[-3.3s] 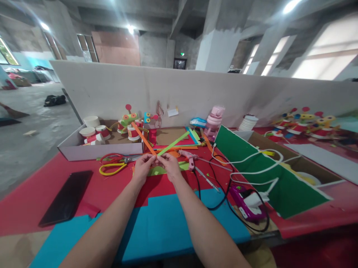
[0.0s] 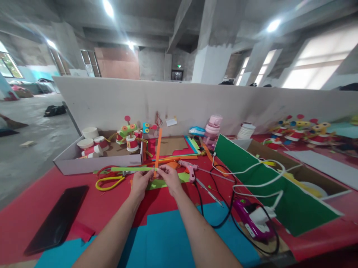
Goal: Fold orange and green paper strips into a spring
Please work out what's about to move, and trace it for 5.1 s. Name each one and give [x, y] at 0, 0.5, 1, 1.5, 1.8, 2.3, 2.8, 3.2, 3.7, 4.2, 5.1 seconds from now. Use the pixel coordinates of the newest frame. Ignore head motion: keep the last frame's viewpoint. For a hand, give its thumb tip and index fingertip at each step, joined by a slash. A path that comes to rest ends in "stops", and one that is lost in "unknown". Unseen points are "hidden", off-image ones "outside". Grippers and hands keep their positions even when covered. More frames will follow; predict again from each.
joined orange and green paper strips: [156, 170] [157, 171] [157, 171] [165, 167] [159, 169] [155, 170] [152, 168] [153, 168] [156, 170] [156, 171] [160, 167]
left hand: [155, 169]/[154, 174] [156, 169]/[153, 177] [156, 168]/[153, 176] [147, 163]/[146, 170] [157, 169]/[156, 169] [157, 169]/[155, 171] [154, 168]/[152, 171] [156, 168]/[153, 171] [158, 170]/[156, 172] [158, 170]/[157, 171] [158, 171]/[158, 169]
right hand: [156, 168]/[157, 168] [156, 169]/[156, 170] [157, 169]/[159, 169] [163, 166]/[165, 168] [158, 168]/[160, 169] [155, 170]/[157, 171] [186, 156]/[186, 162] [170, 162]/[172, 165] [157, 170]/[158, 170] [158, 170]/[158, 167] [160, 165]/[161, 165]

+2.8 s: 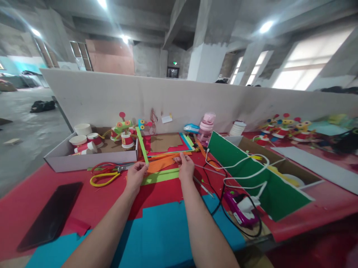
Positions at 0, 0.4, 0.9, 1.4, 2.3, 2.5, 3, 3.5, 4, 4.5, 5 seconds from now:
joined orange and green paper strips: [148, 164] [149, 164] [151, 166] [152, 166] [155, 163] [154, 163] [152, 165] [153, 165] [166, 161] [161, 160] [152, 165]
left hand: [150, 164]/[147, 167] [151, 163]/[149, 167] [153, 165]/[151, 168] [153, 166]/[152, 166] [154, 167]/[153, 164] [153, 165]/[152, 167] [152, 165]/[150, 170] [152, 165]/[150, 169] [140, 159]/[139, 162] [146, 160]/[146, 161] [153, 165]/[151, 166]
right hand: [181, 151]/[181, 157] [165, 158]/[167, 161] [153, 166]/[154, 166] [153, 165]/[154, 163] [156, 161]/[156, 161] [154, 162]/[155, 162] [151, 165]/[152, 166] [151, 165]/[153, 166] [164, 161]/[167, 162] [160, 160]/[163, 161] [151, 165]/[153, 165]

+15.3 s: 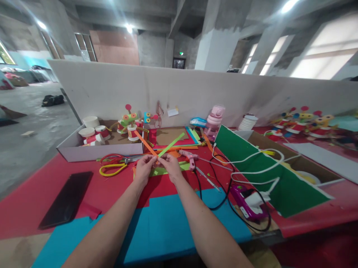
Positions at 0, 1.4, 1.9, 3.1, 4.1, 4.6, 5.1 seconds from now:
right hand: [157, 157]/[160, 158] [158, 155]/[160, 158] [158, 155]/[161, 158] [170, 150]/[171, 154] [158, 157]/[158, 157] [162, 153]/[162, 154] [157, 158]/[158, 156]

